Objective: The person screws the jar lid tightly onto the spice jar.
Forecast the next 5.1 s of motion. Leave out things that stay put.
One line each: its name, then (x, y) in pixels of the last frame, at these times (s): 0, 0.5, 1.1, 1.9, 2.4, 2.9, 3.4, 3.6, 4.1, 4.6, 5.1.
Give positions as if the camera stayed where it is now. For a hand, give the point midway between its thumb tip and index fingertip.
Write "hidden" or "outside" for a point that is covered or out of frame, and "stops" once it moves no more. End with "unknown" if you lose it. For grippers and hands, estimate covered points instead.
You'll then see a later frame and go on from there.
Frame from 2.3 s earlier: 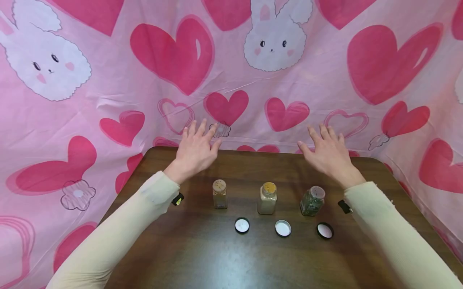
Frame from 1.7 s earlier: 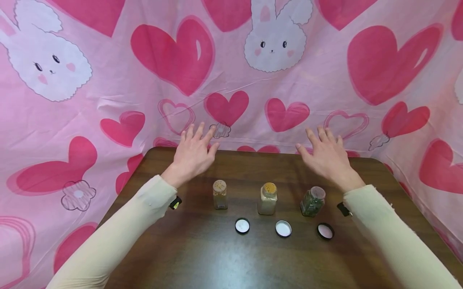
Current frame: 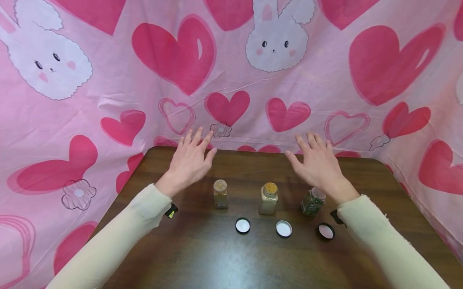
left hand: (213, 142) (213, 146) (213, 148) (212, 152) (211, 156) (211, 162) (212, 166) (212, 167) (213, 172) (212, 176) (210, 181)
right hand: (293, 145) (285, 150) (280, 153) (277, 157) (274, 162) (270, 166) (268, 169) (267, 170) (266, 176) (264, 180) (264, 184)

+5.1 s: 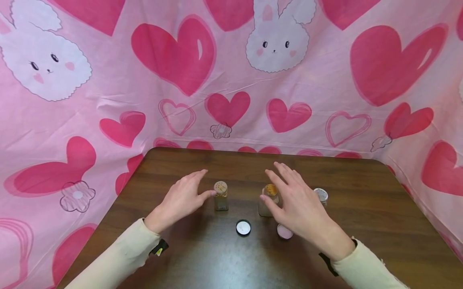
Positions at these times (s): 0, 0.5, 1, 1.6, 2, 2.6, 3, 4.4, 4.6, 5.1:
left hand: (210, 183) (212, 193) (215, 199) (219, 204) stops
right hand: (265, 186) (260, 193) (253, 205) (246, 218) (244, 223) (245, 227) (245, 229) (242, 229) stops

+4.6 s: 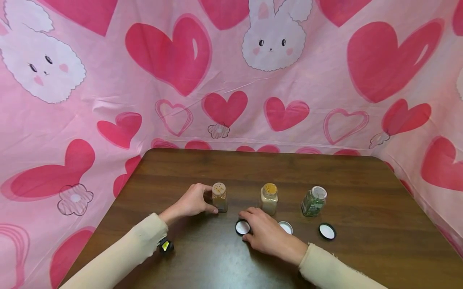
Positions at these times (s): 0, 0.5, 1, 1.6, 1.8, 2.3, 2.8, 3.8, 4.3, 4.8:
black jar lid with white liner: (242, 227) (242, 227) (242, 228) (243, 228) (244, 229) (244, 229) (243, 229) (243, 221) (242, 216) (240, 213)
right hand: (241, 229) (239, 229) (238, 230) (239, 231) (240, 232) (240, 233) (240, 232) (239, 223) (237, 217) (235, 214)

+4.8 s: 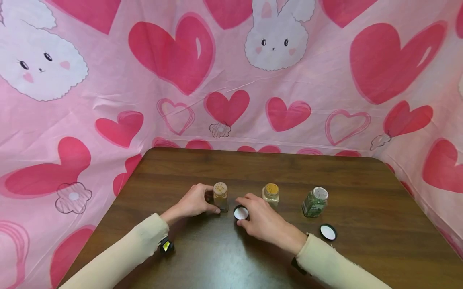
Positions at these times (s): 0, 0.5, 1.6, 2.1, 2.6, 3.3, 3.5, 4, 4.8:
black jar lid with white liner: (241, 213) (238, 207) (236, 195) (234, 193) (233, 192) (233, 192) (232, 191) (231, 189) (227, 188)
right hand: (236, 214) (233, 207) (230, 194) (228, 194) (227, 192) (226, 191) (225, 190) (223, 189) (219, 189)

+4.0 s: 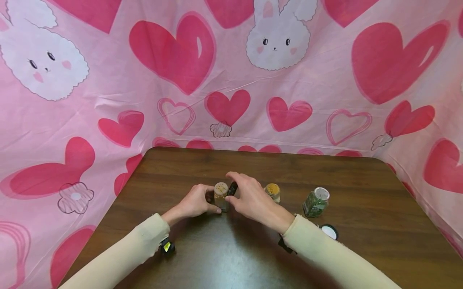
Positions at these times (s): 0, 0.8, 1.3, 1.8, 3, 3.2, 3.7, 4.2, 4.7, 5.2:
black jar lid with white liner: (232, 189) (228, 188) (226, 188) (224, 187) stops
right hand: (224, 189) (220, 189) (219, 188) (218, 190) (213, 191) (214, 191) (214, 191) (213, 191) (217, 188) (220, 186)

